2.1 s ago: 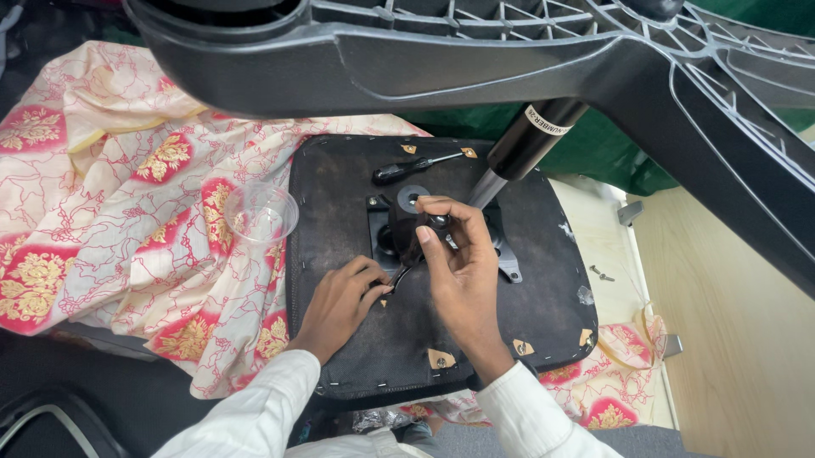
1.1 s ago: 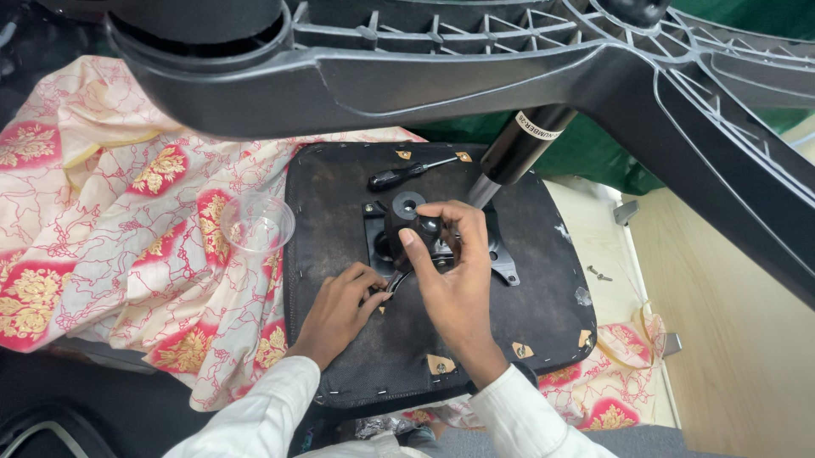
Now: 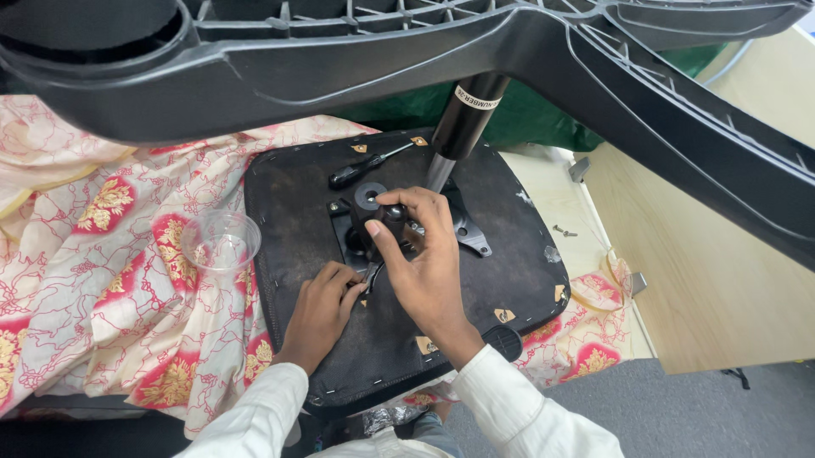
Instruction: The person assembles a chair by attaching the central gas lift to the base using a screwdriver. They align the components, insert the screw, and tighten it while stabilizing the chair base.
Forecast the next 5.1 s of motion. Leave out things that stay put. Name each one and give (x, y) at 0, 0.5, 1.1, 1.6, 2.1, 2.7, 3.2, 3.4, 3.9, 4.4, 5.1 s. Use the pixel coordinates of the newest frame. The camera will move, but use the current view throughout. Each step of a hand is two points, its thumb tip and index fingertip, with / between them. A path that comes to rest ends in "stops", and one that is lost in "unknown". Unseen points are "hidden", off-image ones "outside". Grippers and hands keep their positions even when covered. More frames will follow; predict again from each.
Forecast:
black-handled screwdriver: (388, 229) (362, 232) (373, 232) (369, 227) (368, 228) (381, 228) (381, 221) (377, 221) (388, 214) (385, 219) (390, 223)
left hand: (364, 286)/(359, 281) (362, 292)/(361, 280) (357, 288)/(356, 279) (359, 289)/(356, 280) (363, 289)/(356, 281) (364, 290)/(358, 280) (365, 293)/(351, 261) (365, 296)/(352, 261) (362, 292)/(358, 277) stops
right hand: (373, 228)/(382, 200) (355, 239)/(357, 203) (359, 231)/(373, 198) (359, 229)/(366, 194) (356, 235)/(355, 199) (360, 227)/(371, 198) (378, 228)/(386, 184) (379, 227)/(375, 192) (382, 217)/(391, 194) (388, 219)/(382, 193) (376, 218)/(386, 193)

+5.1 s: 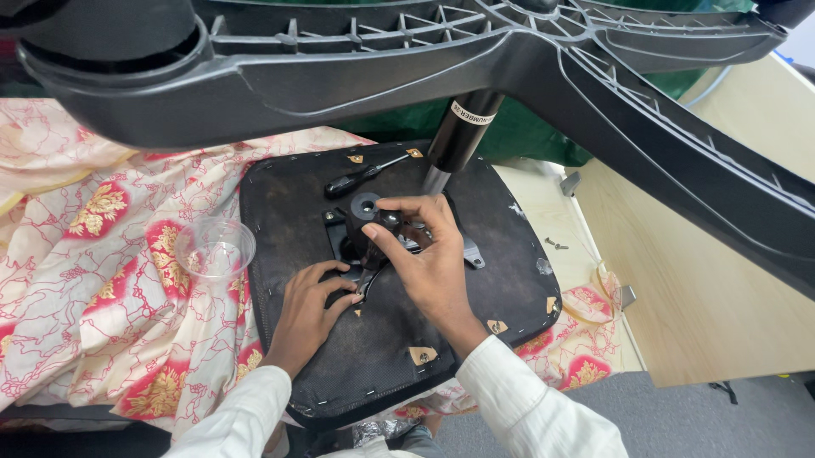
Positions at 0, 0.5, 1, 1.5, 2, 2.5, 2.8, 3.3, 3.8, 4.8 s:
black-handled screwdriver: (383, 234) (370, 233) (395, 235) (382, 230) (380, 231) (377, 235) (388, 235) (387, 233) (367, 232) (363, 233)
left hand: (358, 299)/(353, 288) (355, 306)/(341, 279) (345, 307)/(331, 272) (350, 307)/(333, 270) (350, 307)/(333, 269) (348, 308)/(332, 273) (350, 309)/(331, 271) (353, 310)/(331, 269) (355, 308)/(340, 272) (356, 301)/(355, 289)
right hand: (369, 229)/(380, 205) (373, 228)/(366, 202) (391, 230)/(400, 214) (379, 228)/(374, 205) (364, 223)/(372, 205) (376, 232)/(376, 205) (381, 227)/(384, 203) (375, 227)/(386, 205) (367, 230)/(360, 205) (360, 239)/(360, 209)

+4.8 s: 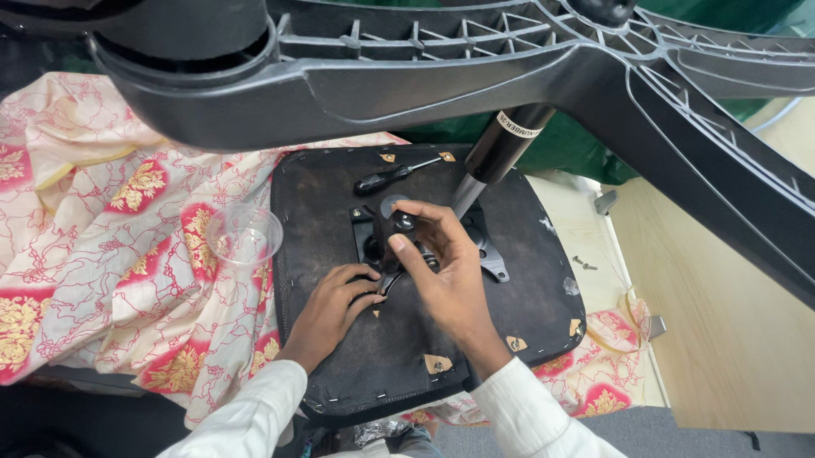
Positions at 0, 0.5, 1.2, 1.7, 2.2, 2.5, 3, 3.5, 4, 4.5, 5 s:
black-handled screwdriver: (397, 234) (390, 232) (421, 240) (394, 238) (409, 250) (413, 240) (427, 239) (411, 242) (395, 250) (402, 245) (409, 243)
left hand: (378, 300)/(376, 287) (380, 300)/(375, 289) (374, 300)/(372, 287) (375, 299)/(376, 285) (375, 299)/(372, 284) (363, 317)/(345, 268) (360, 319)/(341, 270) stops
right hand: (394, 240)/(397, 209) (388, 238)/(385, 202) (412, 230)/(421, 206) (396, 241)/(387, 208) (389, 242)/(403, 221) (403, 234)/(407, 206) (430, 233)/(426, 208) (392, 234)/(409, 216) (393, 251)/(388, 220) (399, 240)/(399, 214) (404, 233)/(409, 210)

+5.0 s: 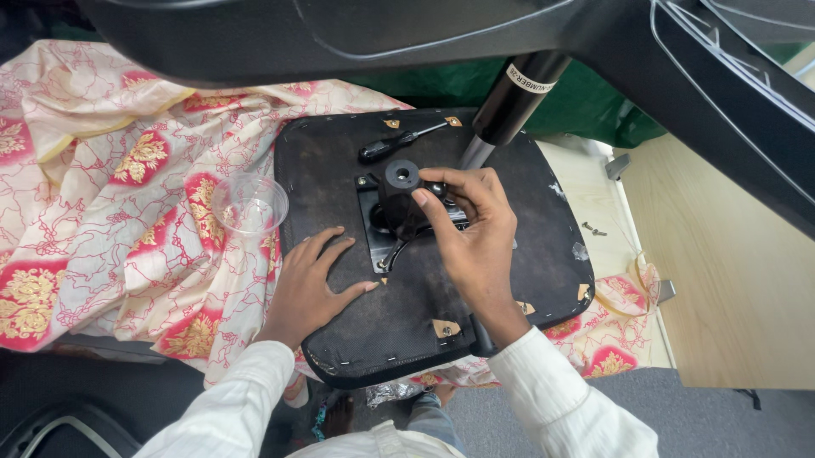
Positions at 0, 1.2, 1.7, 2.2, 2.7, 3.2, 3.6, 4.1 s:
black-handled screwdriver: (424, 205) (413, 213) (405, 216) (422, 205) stops
left hand: (372, 289)/(349, 241) (372, 294)/(348, 242) (372, 296)/(350, 243) (374, 300)/(351, 244) (378, 304)/(352, 244) stops
right hand: (418, 195)/(423, 171) (407, 204)/(420, 185) (406, 215)/(405, 191) (424, 199)/(432, 173) (425, 200)/(435, 173) (414, 195)/(443, 180) stops

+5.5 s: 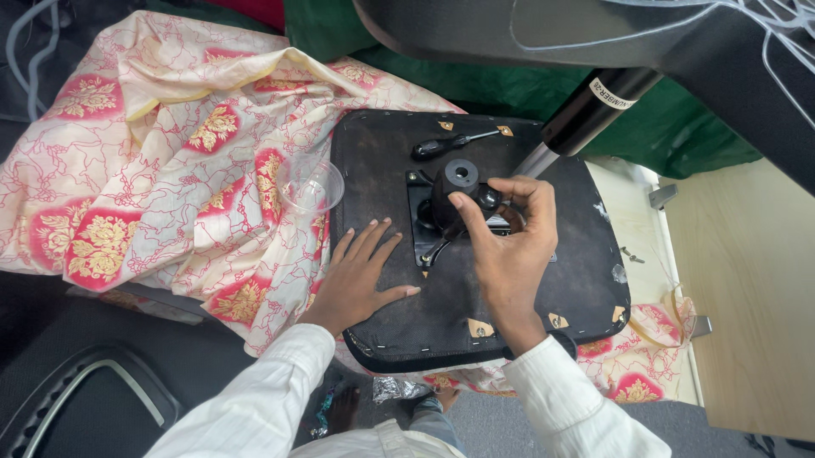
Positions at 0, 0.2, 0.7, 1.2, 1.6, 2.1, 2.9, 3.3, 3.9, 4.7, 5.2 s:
black-handled screwdriver: (478, 207) (464, 217) (470, 208) (460, 201) (464, 202) (426, 215) (458, 190) (453, 191) (442, 187) (439, 194) (484, 196)
left hand: (414, 294)/(396, 235) (413, 294)/(396, 234) (413, 294)/(395, 235) (413, 294)/(394, 236) (415, 291)/(396, 236) (414, 262)/(411, 233) (422, 263)/(422, 254) (406, 271)/(398, 232) (407, 269)/(396, 230) (407, 269)/(396, 230) (422, 265)/(425, 243)
right hand: (453, 196)/(491, 186) (443, 208)/(478, 193) (452, 198)/(476, 182) (461, 197)/(463, 165) (452, 196)/(465, 161) (399, 222)/(414, 191) (435, 181)/(454, 161) (444, 184)/(455, 146) (414, 189)/(436, 157) (441, 191)/(432, 162) (473, 201)/(508, 158)

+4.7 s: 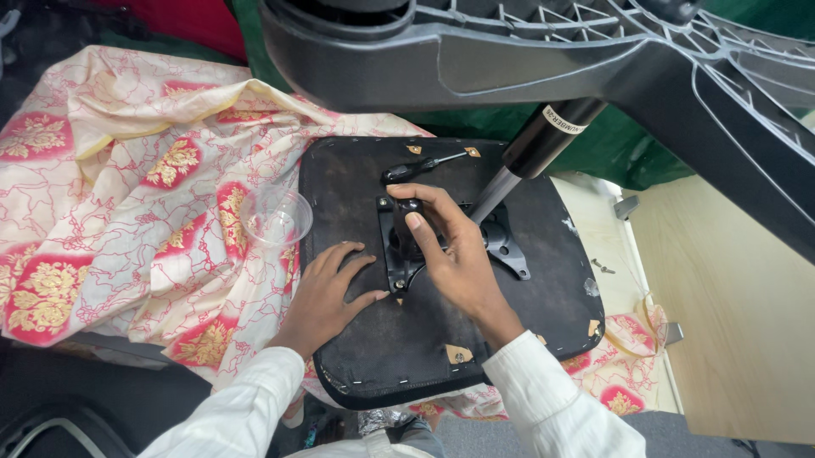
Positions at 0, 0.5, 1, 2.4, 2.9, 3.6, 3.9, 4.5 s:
black-handled screwdriver: (407, 224) (453, 223) (466, 232) (539, 252) hidden hidden hidden hidden
black-handled screwdriver with flat tip: (418, 167) (418, 167) (418, 167) (418, 167) (415, 162) (464, 189) (484, 228) (475, 240)
left hand: (385, 297)/(372, 258) (399, 291)/(401, 270) (404, 288)/(406, 279) (374, 254)/(364, 238) (374, 252)/(361, 234) (380, 259)/(365, 241) (399, 295)/(391, 263) (405, 313)/(398, 281)
right hand: (409, 221)/(399, 193) (442, 228)/(473, 185) (456, 234)/(490, 198) (423, 160)/(429, 153) (374, 186)/(396, 168) (471, 189)/(475, 174) (488, 228)/(507, 193) (487, 241)/(513, 201)

